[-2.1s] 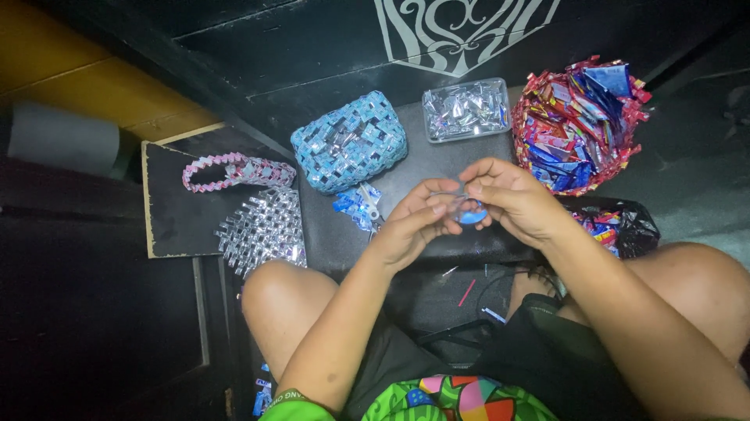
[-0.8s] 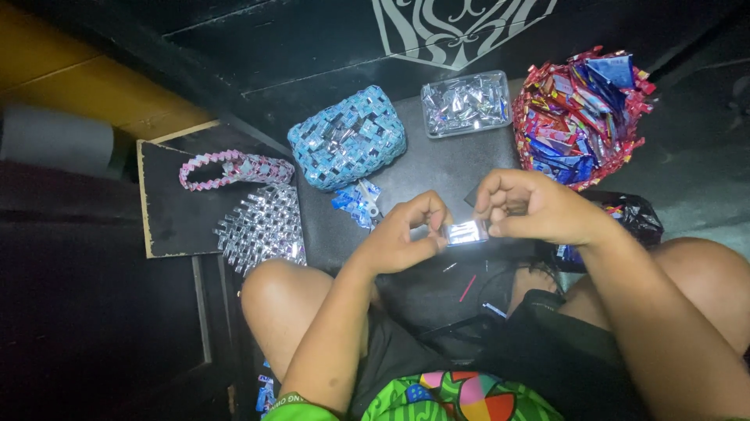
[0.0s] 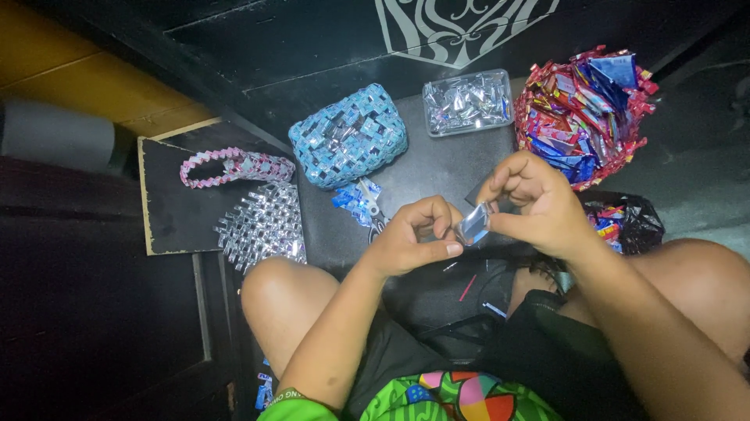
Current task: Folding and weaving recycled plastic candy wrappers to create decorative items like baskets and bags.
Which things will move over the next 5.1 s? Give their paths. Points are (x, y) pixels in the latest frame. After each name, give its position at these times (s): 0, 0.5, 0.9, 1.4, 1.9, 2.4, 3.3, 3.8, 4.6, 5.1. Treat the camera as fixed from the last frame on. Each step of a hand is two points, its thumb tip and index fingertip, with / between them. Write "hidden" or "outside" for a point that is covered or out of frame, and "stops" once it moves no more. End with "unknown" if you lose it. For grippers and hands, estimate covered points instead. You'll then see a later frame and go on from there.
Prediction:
silver and blue candy wrapper: (472, 225) (479, 207) (463, 207) (446, 211) (454, 208) (458, 204) (460, 198) (452, 204) (466, 197) (473, 197)
left hand: (461, 248)/(438, 238) (476, 240)/(453, 226) (457, 215)/(436, 211) (432, 211)/(427, 213) (435, 207)/(432, 214) (443, 213)/(438, 216) (449, 208)/(437, 208) (434, 207)/(437, 209) (468, 225)/(456, 211) (467, 218)/(463, 213)
right hand: (485, 220)/(497, 185) (500, 188)/(488, 187) (488, 190)/(478, 200) (455, 207)/(451, 200) (468, 219)/(464, 214) (468, 201)/(469, 194) (480, 186)/(474, 187) (474, 201)/(469, 198) (485, 181)/(467, 160) (482, 180)/(473, 166)

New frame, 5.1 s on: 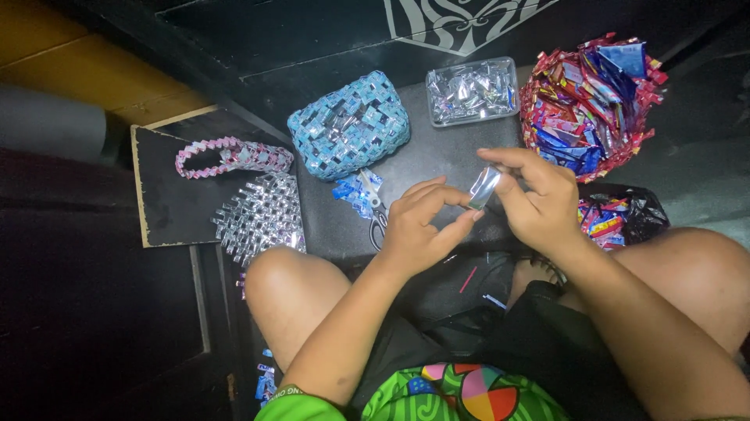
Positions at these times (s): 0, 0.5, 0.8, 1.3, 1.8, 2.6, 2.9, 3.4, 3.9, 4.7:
silver and blue candy wrapper: (483, 187) (460, 191) (454, 198) (441, 191) (442, 187) (463, 185) stops
left hand: (475, 209)/(472, 204) (444, 194)/(445, 176) (445, 188)/(452, 169) (437, 180)/(436, 163) (435, 180)/(433, 163) (456, 198)/(457, 176) (457, 193)/(454, 176) (452, 191)/(447, 173) (460, 196)/(454, 174) (458, 193)/(453, 178)
right hand: (492, 170)/(482, 155) (481, 189)/(473, 183) (453, 216)/(464, 195) (454, 210)/(453, 202) (451, 209)/(457, 200) (486, 181)/(484, 171) (473, 193)/(473, 171) (483, 186)/(482, 171) (489, 178)/(480, 169) (474, 189)/(473, 176)

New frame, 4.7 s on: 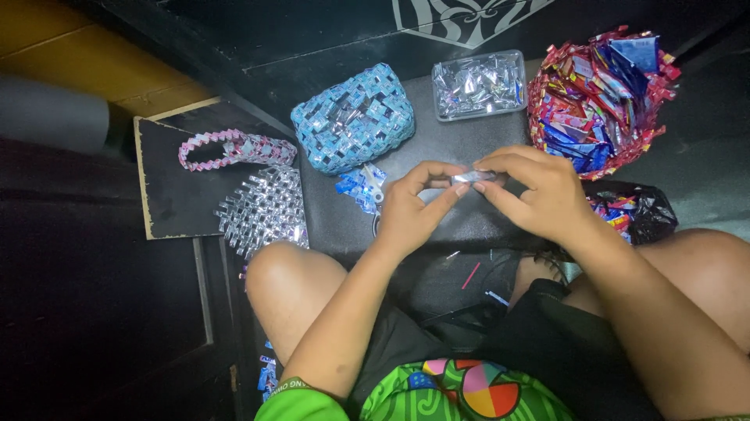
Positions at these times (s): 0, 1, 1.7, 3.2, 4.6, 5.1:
silver and blue candy wrapper: (471, 178) (470, 186) (476, 197) (475, 184) (465, 183) (452, 184)
left hand: (463, 187)/(458, 171) (469, 198)/(466, 190) (470, 201)/(469, 199) (466, 191)/(465, 205) (447, 184)/(454, 165) (439, 188)/(435, 185)
right hand: (479, 183)/(479, 170) (481, 189)/(476, 179) (489, 200)/(476, 177) (483, 165)/(484, 159) (468, 187)/(477, 187) (465, 181)/(474, 168)

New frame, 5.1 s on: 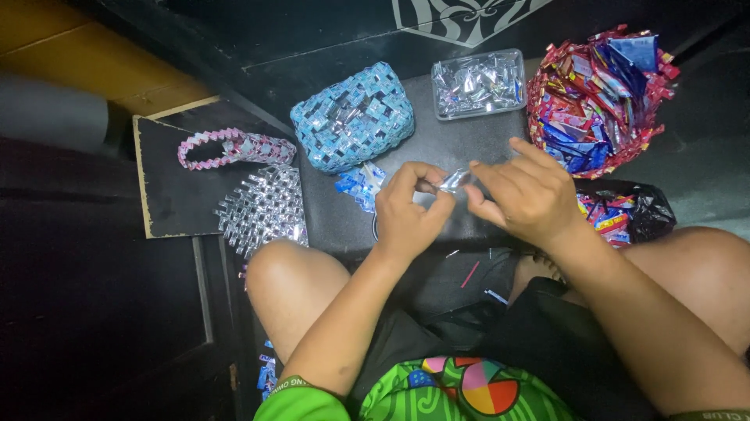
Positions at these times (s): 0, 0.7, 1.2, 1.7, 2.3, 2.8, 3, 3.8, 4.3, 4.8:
silver and blue candy wrapper: (454, 181) (460, 185) (483, 182) (485, 183) (484, 186) (483, 184) (482, 187) (478, 189) (481, 185) (476, 202)
left hand: (440, 185)/(437, 183) (455, 192)/(452, 188) (487, 205)/(471, 206) (485, 209)/(474, 204) (487, 211)/(481, 205) (478, 210)/(477, 198) (481, 210)/(480, 203) (478, 214)/(470, 208) (477, 205)/(479, 189) (476, 225)/(469, 225)
right hand: (467, 178)/(476, 166) (467, 179)/(474, 166) (488, 166)/(484, 158) (490, 163)/(493, 167) (484, 169)/(482, 167) (484, 166)/(486, 168) (485, 168)/(485, 168) (481, 171)/(484, 174) (488, 169)/(483, 164) (481, 186)/(472, 184)

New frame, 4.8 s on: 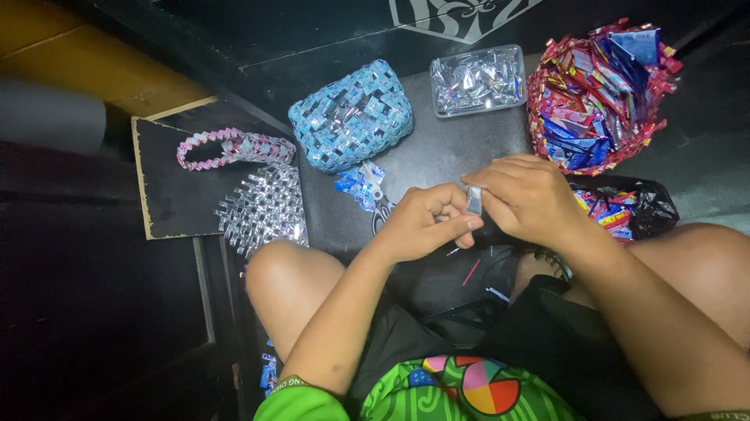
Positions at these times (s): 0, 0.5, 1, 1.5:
left hand: (474, 223)/(467, 223) (481, 221)/(476, 203) (478, 231)/(481, 224) (468, 223)/(467, 224)
right hand: (479, 184)/(470, 182) (484, 177)/(475, 173) (485, 190)/(472, 191) (496, 177)/(482, 166)

